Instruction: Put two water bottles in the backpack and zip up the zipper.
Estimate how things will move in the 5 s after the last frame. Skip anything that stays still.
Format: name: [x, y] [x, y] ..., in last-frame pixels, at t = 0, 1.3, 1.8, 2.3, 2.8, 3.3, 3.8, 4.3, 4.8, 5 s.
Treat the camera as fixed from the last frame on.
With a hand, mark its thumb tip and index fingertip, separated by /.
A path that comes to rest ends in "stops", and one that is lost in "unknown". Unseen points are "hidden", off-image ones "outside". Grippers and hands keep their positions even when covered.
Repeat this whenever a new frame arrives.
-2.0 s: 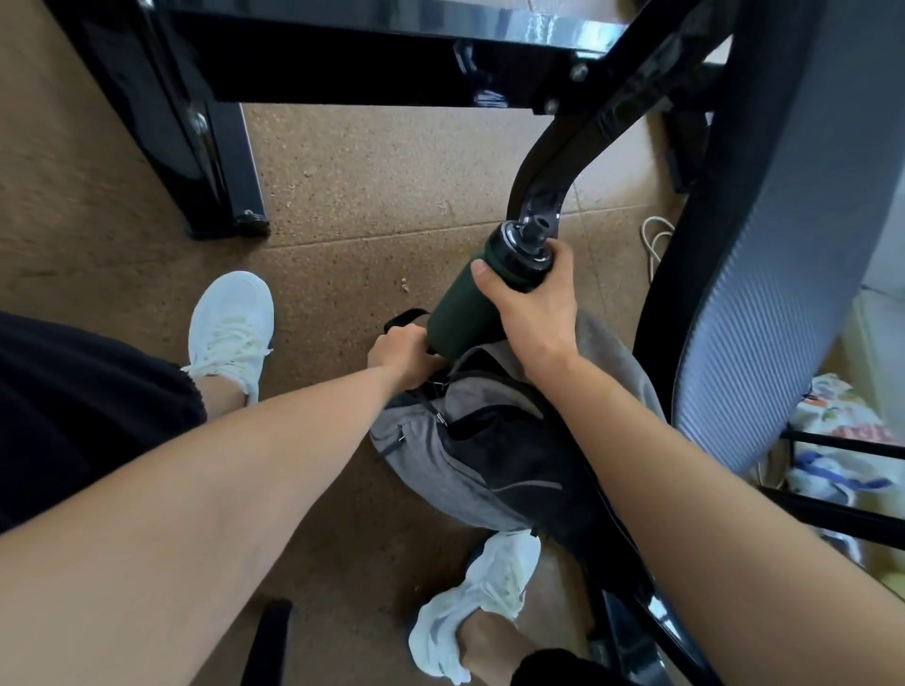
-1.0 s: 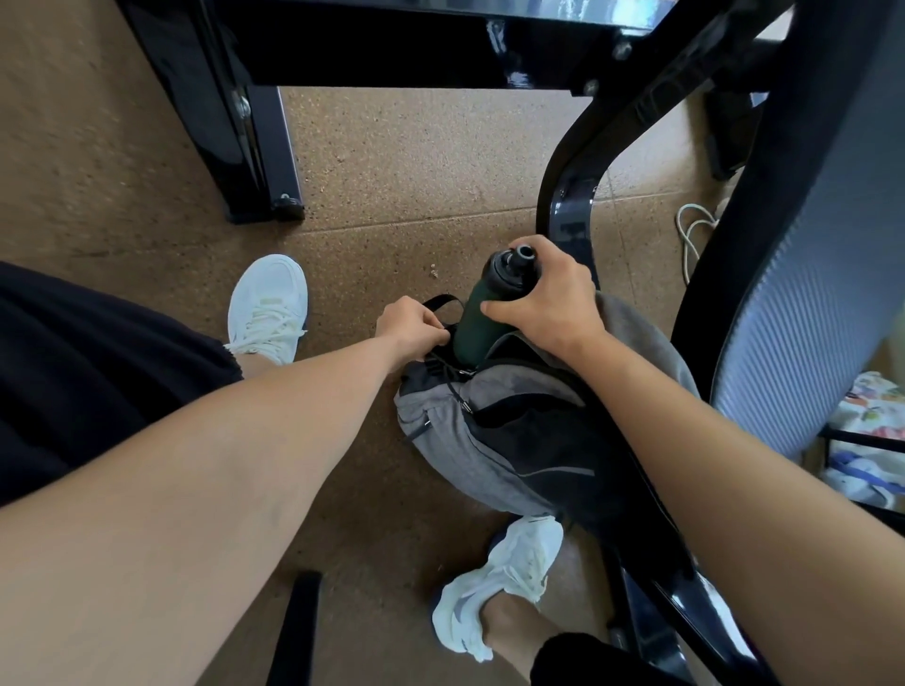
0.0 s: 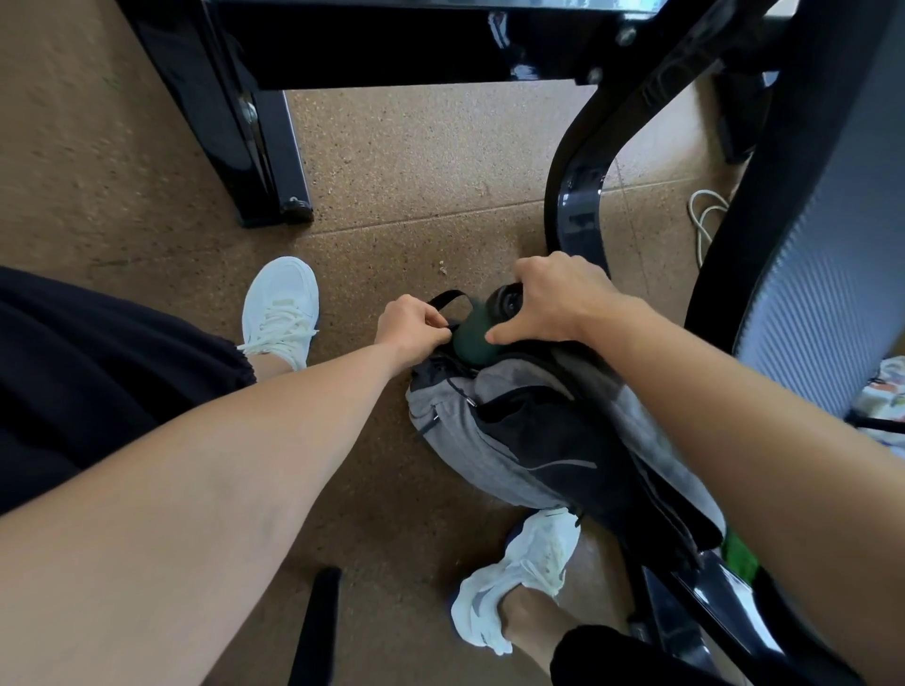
dark green water bottle: [484, 328] [501, 345] [489, 341] [501, 339] [508, 338] [503, 343] [513, 361] [523, 362] [512, 380] [503, 371]
gray and black backpack: [552, 431] [560, 443] [554, 440] [563, 435] [572, 438] [583, 449] [610, 467] [628, 475] [634, 483] [631, 485]
left hand: [446, 333]/[447, 331] [461, 334]/[456, 335] [455, 322]/[457, 327] [471, 315]/[475, 319] [510, 363]/[534, 313] [489, 360]/[522, 311] [495, 376]/[515, 320] [510, 374]/[509, 317] [481, 395]/[507, 359] [471, 385]/[501, 349]
right hand: [484, 339]/[527, 294] [524, 352]/[499, 319] [495, 358]/[534, 324] [517, 361]/[531, 300] [594, 339]/[591, 322] [630, 380]/[606, 328] [648, 393]/[636, 395] [655, 396]/[647, 389] [659, 406]/[649, 399] [637, 417]/[632, 413]

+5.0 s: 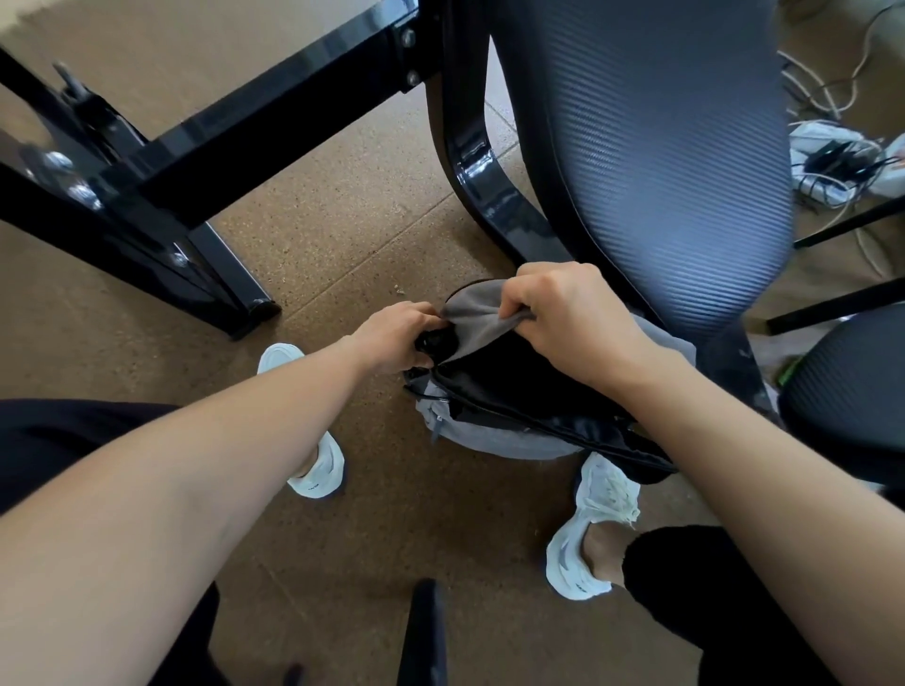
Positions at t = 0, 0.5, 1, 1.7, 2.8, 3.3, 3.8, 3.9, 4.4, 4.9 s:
gray and black backpack: [544, 379] [544, 374] [542, 386] [546, 355] [555, 360] [559, 362] [568, 369] [570, 371] [562, 366] [553, 370]
left hand: [431, 369]/[445, 329] [441, 376]/[423, 337] [459, 370]/[501, 328] [447, 348]/[444, 343] [437, 361]/[434, 366] [443, 349]/[448, 351] [480, 298]/[494, 298] [486, 300]/[489, 308] [444, 299]/[453, 295] [453, 293]/[460, 287]
right hand: [523, 322]/[512, 321] [545, 291]/[524, 277] [558, 346]/[547, 297] [626, 289]/[592, 260] [617, 289]/[605, 264] [615, 289]/[604, 270] [577, 314]/[594, 266] [554, 322]/[574, 290] [495, 303]/[501, 300] [576, 338]/[583, 345]

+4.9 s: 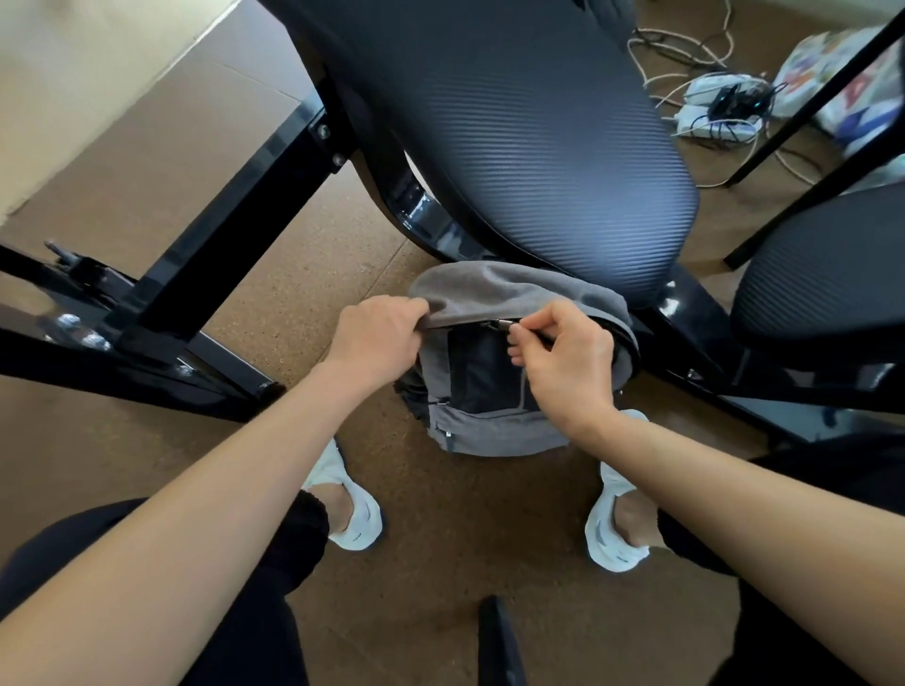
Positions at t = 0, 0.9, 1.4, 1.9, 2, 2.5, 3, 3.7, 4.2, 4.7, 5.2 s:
gray and black backpack: [512, 361] [532, 373] [531, 362] [523, 352] [517, 351] [511, 348] [508, 347] [508, 346] [530, 360] [527, 363] [510, 361]
left hand: [412, 324]/[418, 318] [519, 330]/[530, 324] [593, 343]/[591, 295] [609, 313]/[591, 301] [606, 304]/[587, 292] [604, 304]/[593, 288] [584, 330]/[573, 309] [567, 337]/[587, 302] [598, 351]/[608, 295] [508, 312]/[527, 284] [414, 397]/[430, 386]
right hand: [517, 328]/[521, 332] [622, 351]/[609, 379] [660, 367]/[644, 388] [647, 373]/[632, 391] [637, 386]/[624, 405] [610, 426]/[621, 432] [582, 411]/[581, 396] [586, 396]/[574, 418] [661, 315]/[687, 354] [642, 303]/[645, 293] [427, 349]/[442, 312]

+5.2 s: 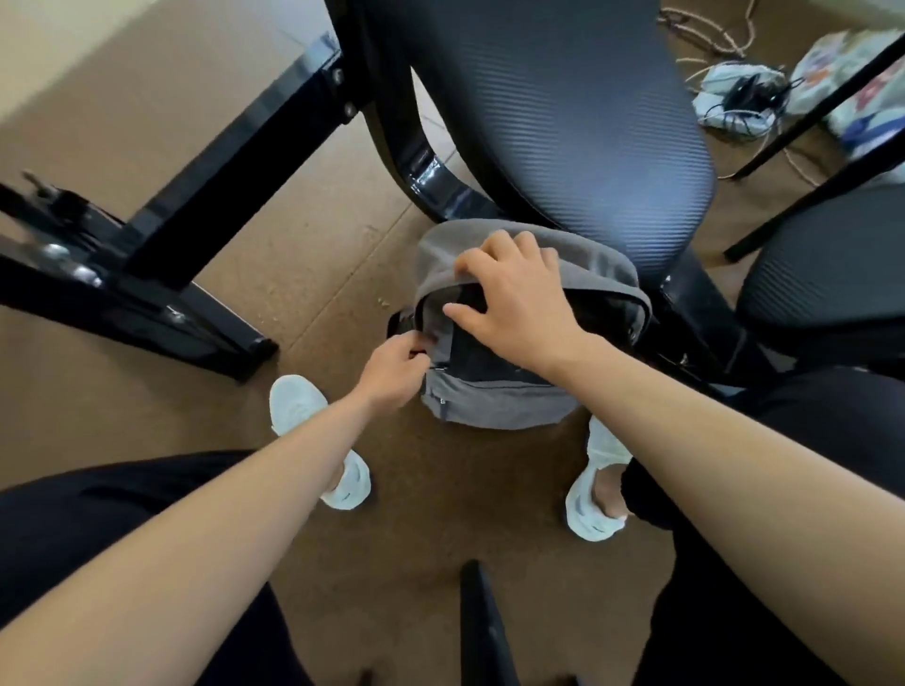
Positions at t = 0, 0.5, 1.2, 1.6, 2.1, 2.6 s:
left hand: [421, 359]/[436, 350] [434, 370]/[444, 372] [448, 388]/[449, 395] [455, 369]/[461, 382] [466, 289]/[482, 316] [415, 283]/[412, 280]
right hand: [446, 307]/[463, 271] [474, 331]/[473, 286] [493, 351]/[469, 294] [488, 342]/[469, 286] [493, 326]/[482, 265] [519, 315]/[514, 259]

